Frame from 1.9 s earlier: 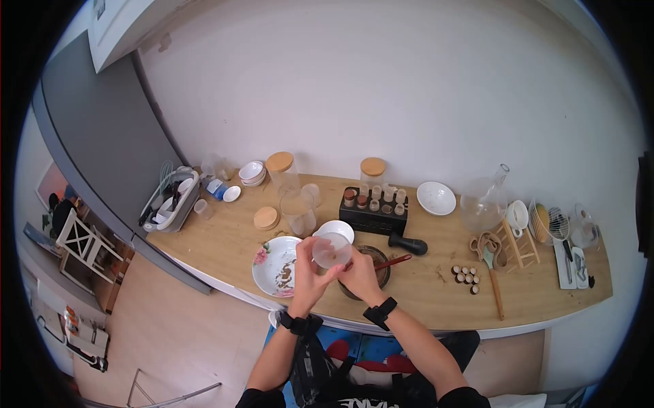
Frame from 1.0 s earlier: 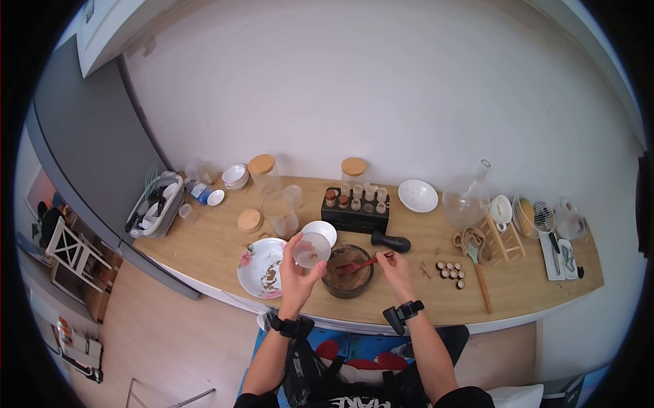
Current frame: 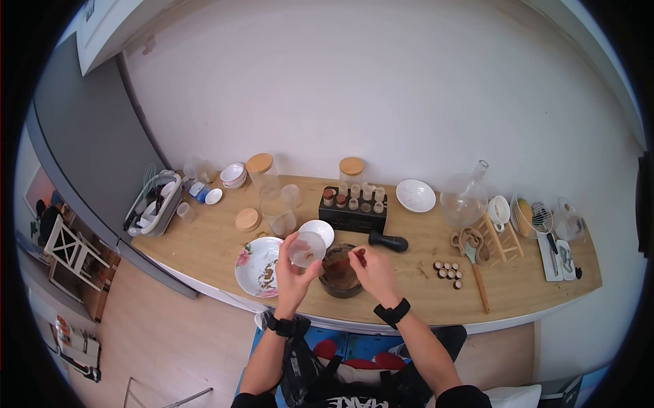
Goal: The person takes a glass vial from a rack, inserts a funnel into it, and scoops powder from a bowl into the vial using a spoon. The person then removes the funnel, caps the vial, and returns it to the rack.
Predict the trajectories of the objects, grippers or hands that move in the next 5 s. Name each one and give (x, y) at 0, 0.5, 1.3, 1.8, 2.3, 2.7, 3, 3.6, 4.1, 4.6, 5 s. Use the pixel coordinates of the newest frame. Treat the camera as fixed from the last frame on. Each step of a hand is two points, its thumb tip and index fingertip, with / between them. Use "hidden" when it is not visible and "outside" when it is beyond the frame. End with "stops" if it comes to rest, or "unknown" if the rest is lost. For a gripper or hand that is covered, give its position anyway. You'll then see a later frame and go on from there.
red spoon: (348, 263) (350, 260) (372, 253) (372, 215) (345, 222) (339, 227) (338, 228) (332, 236) (332, 244) stops
right hand: (351, 254)/(354, 253) (353, 250)/(355, 251) (383, 240)/(380, 247) (391, 195)/(385, 204) (359, 207)/(355, 212) (356, 212)/(354, 215) (353, 218)/(352, 219) (345, 237)/(343, 230) (346, 241)/(343, 235) (342, 252)/(340, 243) (344, 255)/(342, 245)

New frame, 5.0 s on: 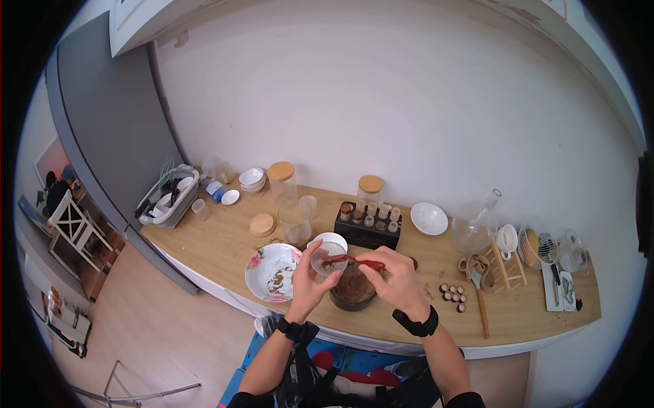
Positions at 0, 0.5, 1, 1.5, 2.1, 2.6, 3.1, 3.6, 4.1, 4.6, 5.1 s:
red spoon: (354, 260) (354, 261) (390, 254) (372, 271) (399, 245) (367, 243) (367, 247) (373, 268) (386, 267) (373, 235) (363, 243)
right hand: (362, 268)/(362, 258) (366, 267)/(363, 258) (407, 247)/(403, 245) (375, 275)/(376, 269) (418, 235)/(411, 240) (384, 239)/(378, 236) (377, 253)/(374, 246) (383, 265)/(381, 263) (398, 258)/(394, 263) (396, 226)/(389, 228) (378, 244)/(374, 240)

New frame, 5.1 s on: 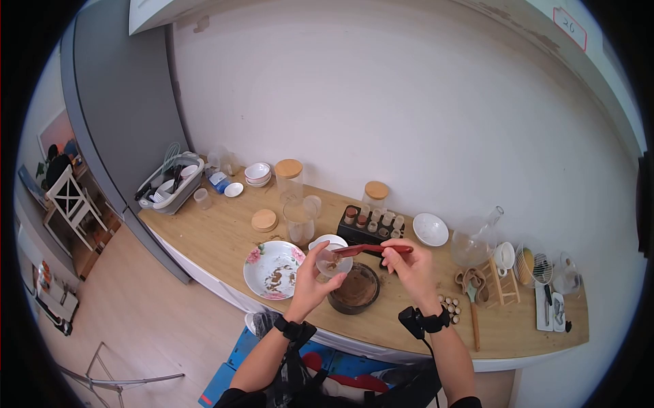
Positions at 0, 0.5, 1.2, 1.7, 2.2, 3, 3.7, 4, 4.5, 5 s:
red spoon: (372, 248) (394, 251) (389, 277) (392, 239) (377, 242) (371, 246) (390, 276) (381, 287) (391, 280) (382, 247)
right hand: (387, 250)/(382, 246) (410, 250)/(408, 246) (403, 267)/(398, 273) (418, 225)/(410, 231) (390, 234)/(386, 236) (381, 247)/(380, 243) (401, 266)/(401, 268) (384, 279)/(387, 280) (405, 270)/(401, 275) (400, 238)/(396, 240)

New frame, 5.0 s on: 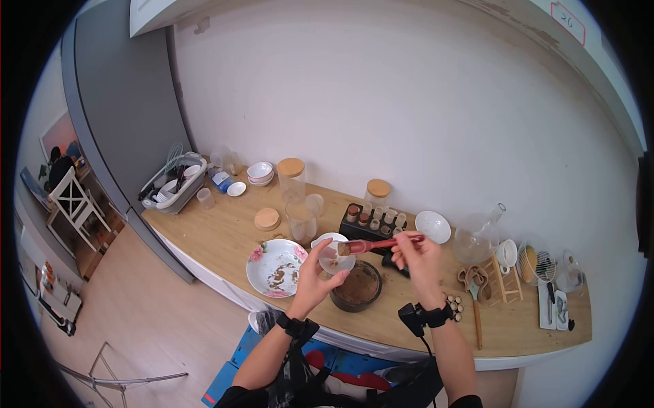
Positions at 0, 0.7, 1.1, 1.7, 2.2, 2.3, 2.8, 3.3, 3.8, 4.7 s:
translucent plastic funnel: (336, 259) (335, 259) (335, 259) (334, 259) (337, 259) (336, 259) (336, 258) (334, 258) (335, 257) (310, 250)
red spoon: (382, 244) (393, 244) (381, 275) (399, 262) (371, 249) (369, 249) (364, 258) (380, 283) stops
right hand: (400, 235)/(396, 237) (410, 247)/(407, 242) (391, 271)/(390, 271) (415, 255)/(411, 260) (385, 247)/(382, 245) (383, 249)/(380, 246) (373, 262)/(373, 256) (385, 275)/(385, 276) (356, 303)/(364, 304) (328, 280)/(338, 273)

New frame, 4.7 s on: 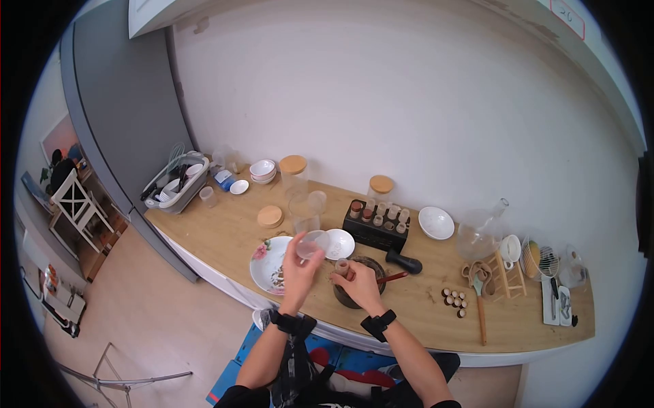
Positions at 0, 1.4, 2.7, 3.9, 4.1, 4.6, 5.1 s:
translucent plastic funnel: (314, 246) (290, 276) stops
glass vial: (340, 270) (355, 244) (353, 247) (290, 187) (295, 197) stops
left hand: (325, 256)/(308, 233) (298, 287)/(278, 275) (325, 275)/(324, 269) (289, 183)/(273, 177) (299, 190)/(282, 176) (309, 192)/(299, 182) (308, 195)/(299, 185)
right hand: (332, 276)/(342, 269) (349, 244)/(360, 244) (347, 253)/(359, 243) (406, 288)/(403, 289) stops

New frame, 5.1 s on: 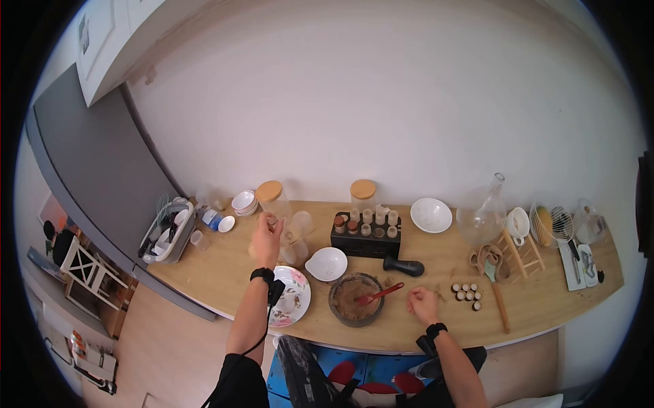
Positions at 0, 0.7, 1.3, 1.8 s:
glass vial: (273, 223) (268, 226) (312, 258) (357, 229)
left hand: (283, 223)/(272, 215) (278, 222)/(266, 218) (292, 261)/(298, 259) (303, 296)/(308, 306)
right hand: (410, 294)/(409, 295) (413, 293)/(411, 291) (314, 263)/(315, 242) (360, 226)/(364, 215)

